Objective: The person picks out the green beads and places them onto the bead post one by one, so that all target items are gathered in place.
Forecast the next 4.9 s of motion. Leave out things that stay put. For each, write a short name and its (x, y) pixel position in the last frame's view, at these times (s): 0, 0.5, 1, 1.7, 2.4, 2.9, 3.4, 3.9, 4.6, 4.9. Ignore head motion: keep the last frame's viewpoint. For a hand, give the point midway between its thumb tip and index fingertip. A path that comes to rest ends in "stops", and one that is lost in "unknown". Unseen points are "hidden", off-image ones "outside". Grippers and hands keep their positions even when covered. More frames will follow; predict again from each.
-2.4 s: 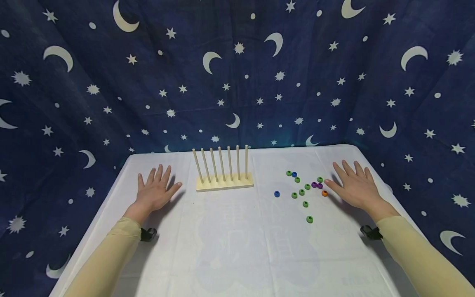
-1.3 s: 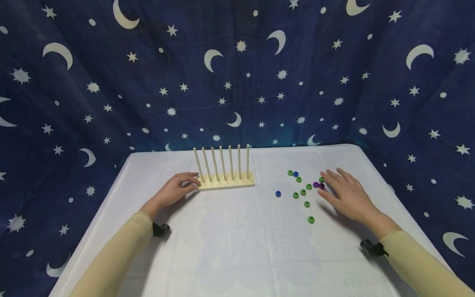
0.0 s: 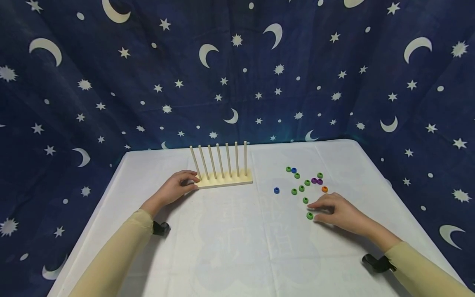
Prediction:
green bead: (310, 216) (310, 216) (310, 216) (310, 216) (310, 216) (310, 216) (310, 216) (311, 214) (293, 171) (276, 151)
right hand: (313, 215) (312, 216) (312, 217) (313, 217) (313, 217) (314, 217) (314, 217) (314, 216) (296, 172) (279, 152)

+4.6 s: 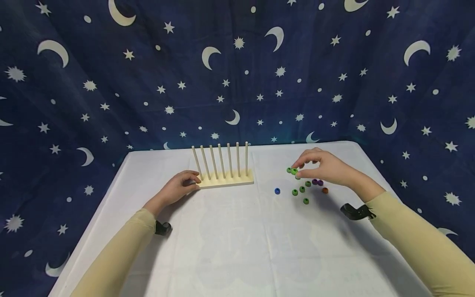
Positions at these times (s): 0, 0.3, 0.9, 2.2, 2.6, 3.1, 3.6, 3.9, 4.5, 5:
green bead: (294, 171) (277, 152) (246, 137) (196, 137) (189, 141) (185, 144) (193, 176) stops
right hand: (296, 172) (280, 153) (250, 137) (201, 139) (195, 143) (193, 146) (192, 146) (195, 142) (218, 138) (251, 147)

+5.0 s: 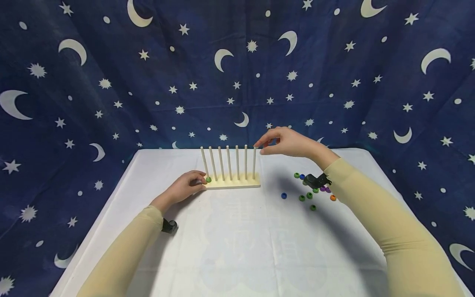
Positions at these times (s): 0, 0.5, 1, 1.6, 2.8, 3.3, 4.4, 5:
right hand: (260, 150) (279, 168) (300, 174) (326, 176) (332, 183) stops

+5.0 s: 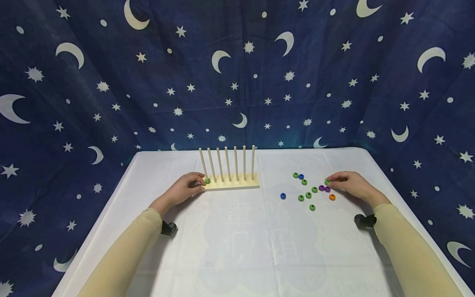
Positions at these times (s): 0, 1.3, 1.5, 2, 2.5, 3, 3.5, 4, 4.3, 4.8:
green bead: (327, 182) (311, 160) (304, 158) (287, 150) (273, 144) (257, 141) (242, 139) (226, 141) (217, 141) (203, 144)
right hand: (331, 183) (313, 162) (306, 159) (290, 150) (275, 144) (260, 142) (244, 140) (228, 142) (219, 142) (205, 145)

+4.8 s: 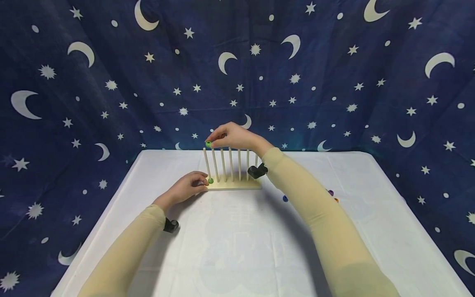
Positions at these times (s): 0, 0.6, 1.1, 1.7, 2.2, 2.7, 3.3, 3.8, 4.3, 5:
green bead: (208, 144) (203, 146) (203, 147) (211, 178) stops
right hand: (210, 145) (205, 147) (204, 148) (208, 144) (224, 138) (248, 138) (271, 145) (281, 158) (289, 177) (305, 202)

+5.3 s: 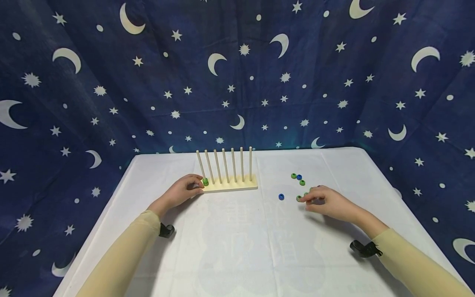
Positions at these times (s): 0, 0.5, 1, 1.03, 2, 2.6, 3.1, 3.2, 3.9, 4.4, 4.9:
green bead: (311, 208) (311, 208) (311, 208) (311, 208) (311, 208) (311, 208) (311, 208) (311, 208) (310, 207) (310, 207) (309, 191)
right hand: (305, 206) (312, 210) (315, 209) (315, 208) (315, 209) (314, 210) (314, 209) (314, 210) (314, 210) (313, 209) (312, 192)

